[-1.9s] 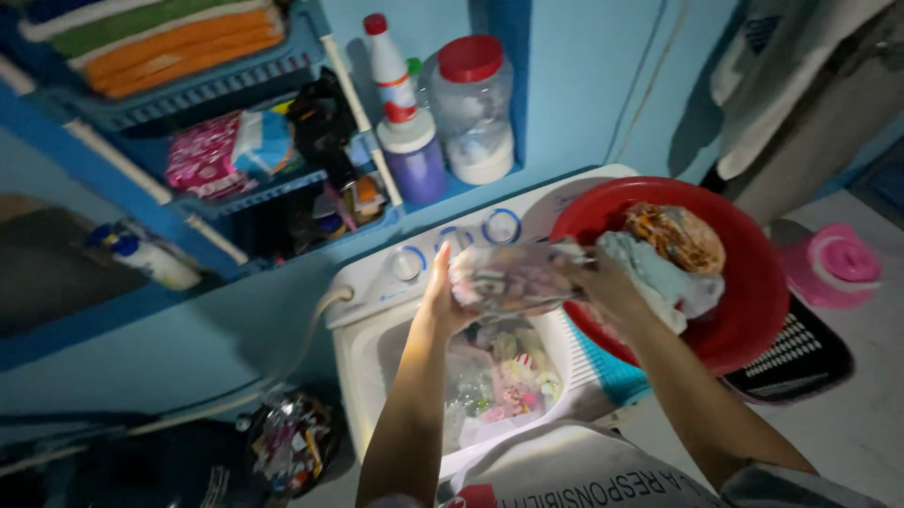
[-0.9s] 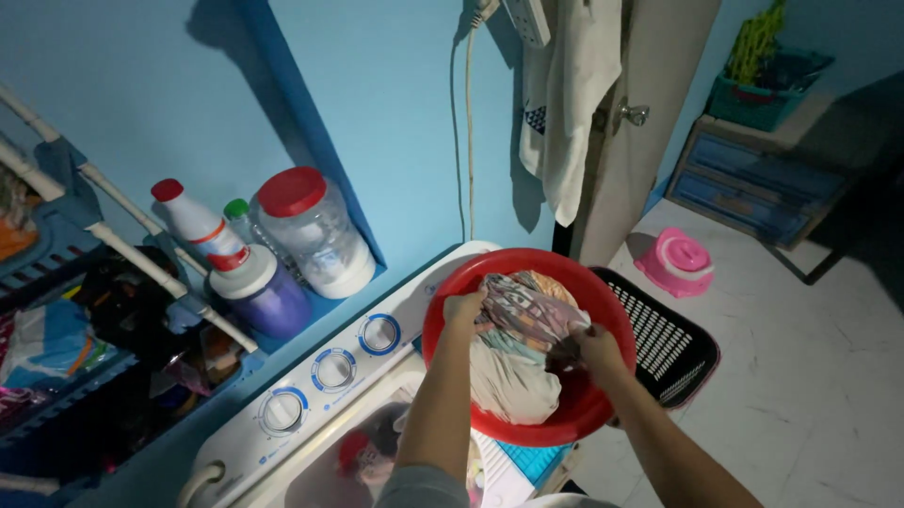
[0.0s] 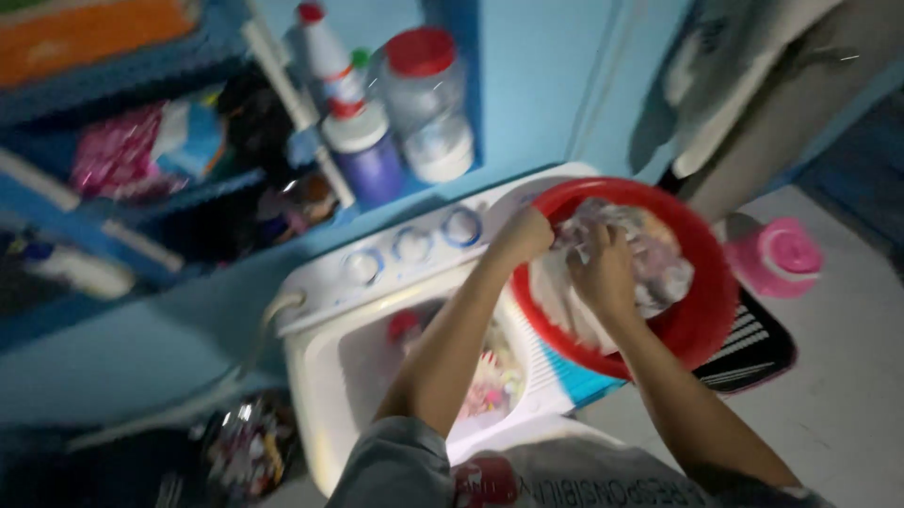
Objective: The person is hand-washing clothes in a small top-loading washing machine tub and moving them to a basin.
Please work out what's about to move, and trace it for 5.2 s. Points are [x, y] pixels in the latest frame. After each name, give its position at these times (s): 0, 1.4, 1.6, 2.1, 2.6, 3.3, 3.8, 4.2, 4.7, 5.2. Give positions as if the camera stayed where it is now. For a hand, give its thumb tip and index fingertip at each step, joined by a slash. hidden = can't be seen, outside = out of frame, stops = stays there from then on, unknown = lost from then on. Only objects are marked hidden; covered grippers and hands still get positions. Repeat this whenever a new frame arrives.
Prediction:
gray and pink printed garment: [629, 247] [604, 252] stops
pale green floral garment: [497, 370] [435, 363] [455, 326] [446, 377] [426, 387] [438, 365] [440, 385] [452, 401] [437, 331] [427, 367]
left hand: [541, 239]/[536, 238] [478, 412]/[472, 379] [483, 395]/[470, 367] [445, 382]/[440, 380] [412, 349]/[407, 352] [391, 396]/[382, 385] [434, 404]/[423, 395] [429, 427]/[424, 419] [401, 325]/[407, 327] [421, 318]/[418, 302]
right hand: [572, 248]/[584, 218] [453, 343]/[458, 347] [443, 320]/[433, 311] [463, 369]/[460, 358] [429, 377]/[428, 353] [477, 341]/[484, 316] [459, 384]/[462, 364] [476, 388]/[476, 376] [483, 299]/[470, 269] [428, 338]/[418, 326]

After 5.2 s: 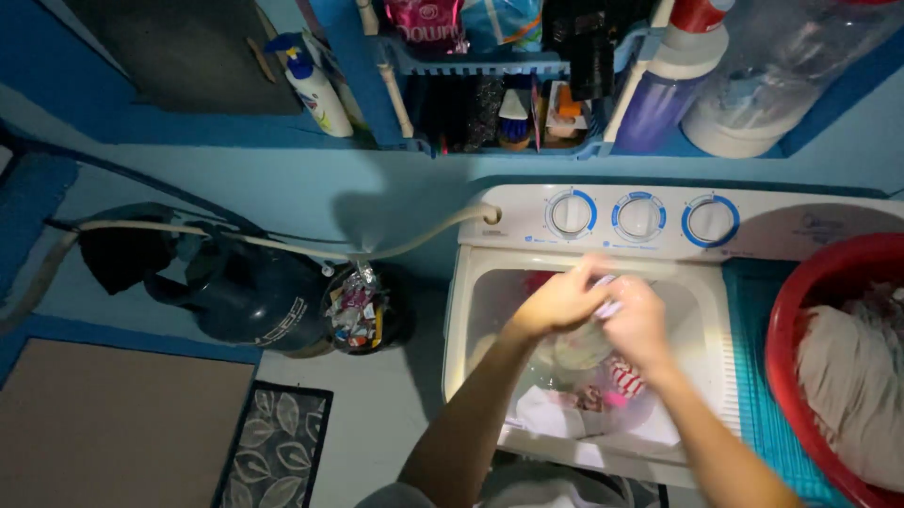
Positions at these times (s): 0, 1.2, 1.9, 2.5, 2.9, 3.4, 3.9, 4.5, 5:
pale green floral garment: [582, 336] [600, 315] [585, 290] [603, 310] [581, 287] [575, 307] [591, 325] [589, 302] [847, 257]
left hand: [611, 288]/[609, 268] [596, 294]/[597, 280] [527, 265]/[572, 268] [599, 279]/[599, 269] [596, 246]/[606, 258] [595, 314]/[632, 319] [606, 303]/[607, 301] [618, 279]/[610, 283] [830, 186]/[826, 220]
right hand: [602, 309]/[598, 292] [642, 328]/[647, 301] [600, 314]/[598, 268] [641, 280]/[603, 284] [598, 281]/[592, 276] [530, 342]/[524, 326] [524, 337]/[531, 322] [560, 332]/[557, 326] [852, 283]/outside

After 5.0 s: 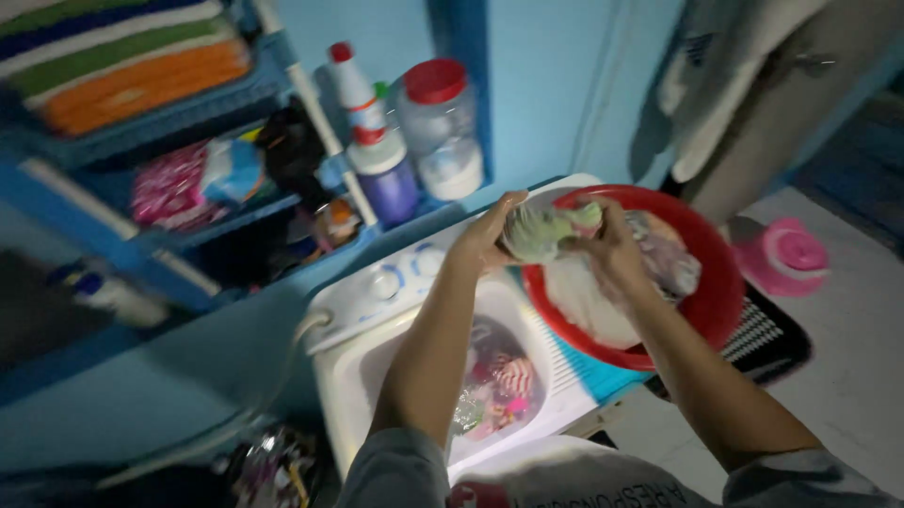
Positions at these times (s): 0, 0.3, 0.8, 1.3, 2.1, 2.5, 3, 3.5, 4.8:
pale green floral garment: [548, 230] [637, 180] [603, 232] [593, 226] [579, 237] stops
red and white striped garment: [514, 377] [514, 377] [514, 377] [514, 377] [514, 377] [536, 403] [482, 365] [467, 374] [473, 390]
left hand: [523, 191]/[542, 209] [590, 147]/[595, 162] [585, 233]/[569, 209] [575, 229]/[565, 208] [482, 374]/[483, 382] [483, 409]/[475, 408] [479, 404]/[459, 371] [437, 364]/[440, 359] [452, 376]/[463, 384]
right hand: [566, 242]/[578, 203] [660, 200]/[684, 179] [609, 257]/[633, 255] [613, 259]/[627, 238] [516, 367]/[513, 365] [535, 385]/[532, 383] [494, 326]/[493, 336] [523, 337]/[524, 338] [495, 384]/[498, 376]

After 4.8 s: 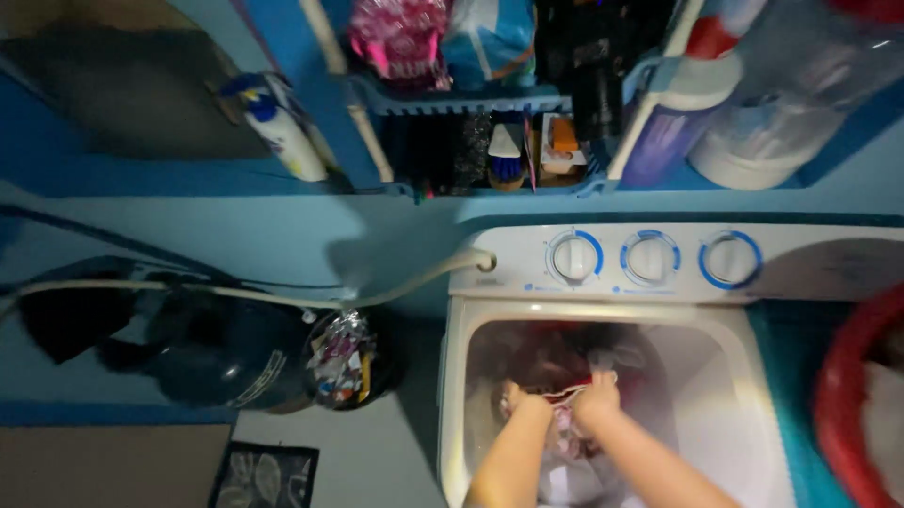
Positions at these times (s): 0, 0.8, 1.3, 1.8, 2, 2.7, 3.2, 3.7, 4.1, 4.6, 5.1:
red and white striped garment: [561, 406] [546, 412] [662, 459] [530, 395] [533, 404] [570, 394] [599, 399] [624, 431] [628, 406] [641, 415] [630, 384]
left hand: [539, 368]/[542, 379] [527, 387]/[525, 378] [657, 368]/[655, 365] [544, 421]/[539, 404] [538, 458]/[534, 439] [577, 406]/[564, 368] [595, 404]/[580, 326] [597, 428]/[583, 401] [574, 399]/[594, 427] [625, 463]/[607, 376] [655, 399]/[641, 362]
right hand: [584, 408]/[590, 400] [598, 389]/[601, 393] [746, 381]/[741, 329] [536, 417]/[536, 405] [547, 443]/[547, 427] [599, 383]/[604, 390] [616, 375]/[598, 387] [667, 355]/[585, 350] [684, 340]/[635, 323] [632, 351]/[595, 340] [630, 327]/[618, 321]

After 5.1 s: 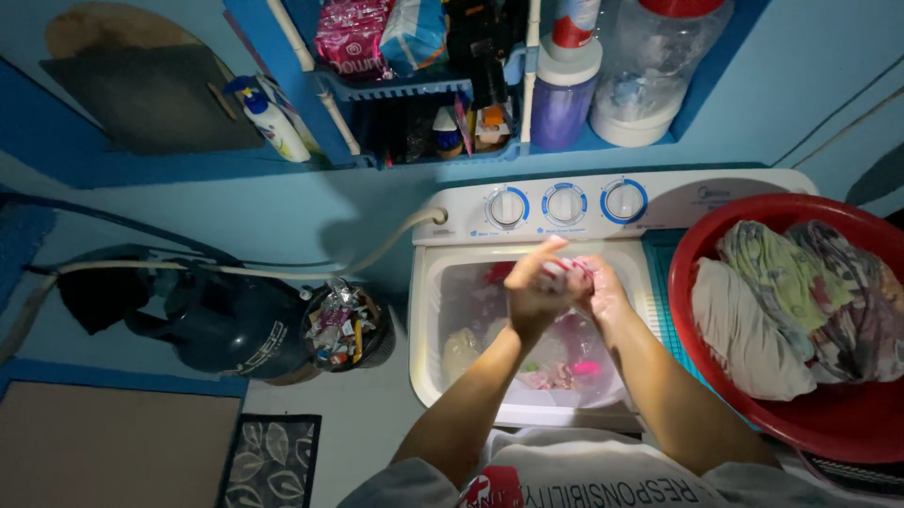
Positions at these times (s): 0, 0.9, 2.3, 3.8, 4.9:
red and white striped garment: [566, 277] [537, 281] [563, 267] [801, 300] [885, 370]
left hand: [576, 273]/[565, 250] [571, 260]/[560, 268] [522, 242]/[540, 247] [842, 297]/[859, 257] [562, 319]/[557, 319]
right hand: [587, 264]/[577, 260] [515, 350]/[511, 347] [619, 245]/[620, 247] [816, 349]/[822, 348] [582, 324]/[583, 324]

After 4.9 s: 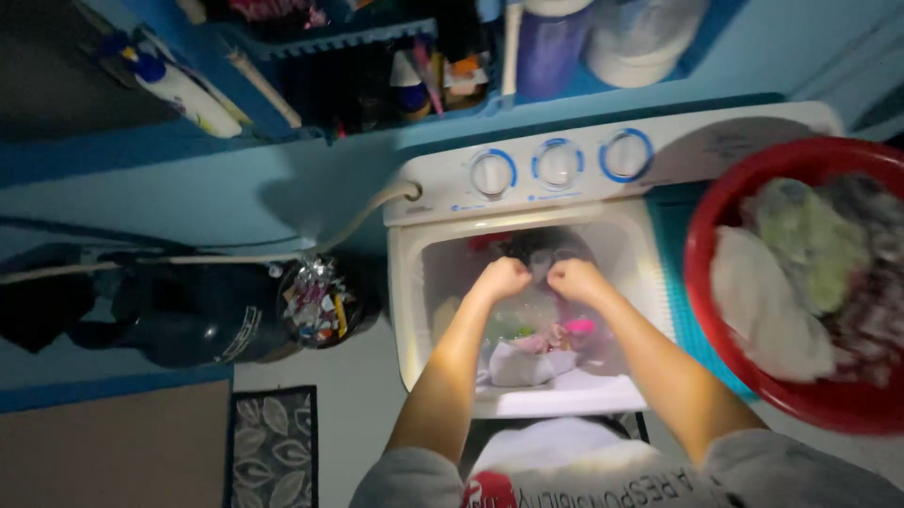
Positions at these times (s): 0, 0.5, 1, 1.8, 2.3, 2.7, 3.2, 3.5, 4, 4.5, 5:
light pink patterned garment: [541, 340] [532, 340] [490, 279] [503, 250] [489, 276] [500, 261] hidden [503, 239] [517, 272] [525, 269] [587, 191]
left hand: [528, 276]/[524, 275] [500, 323]/[491, 324] [517, 302]/[512, 292] [506, 290]/[489, 250] [488, 320]/[473, 286] [493, 278]/[499, 256] [578, 169]/[570, 127] [538, 230]/[529, 225] [523, 319]/[518, 292] [534, 320]/[515, 251] [508, 244]/[502, 241]
right hand: [550, 279]/[552, 278] [543, 348]/[554, 336] [522, 271]/[524, 254] [534, 274]/[538, 250] [504, 308]/[502, 309] [541, 275]/[533, 238] [603, 194]/[629, 81] [546, 251]/[543, 227] [527, 310]/[524, 299] [534, 263]/[538, 256] [666, 148]/[703, 116]

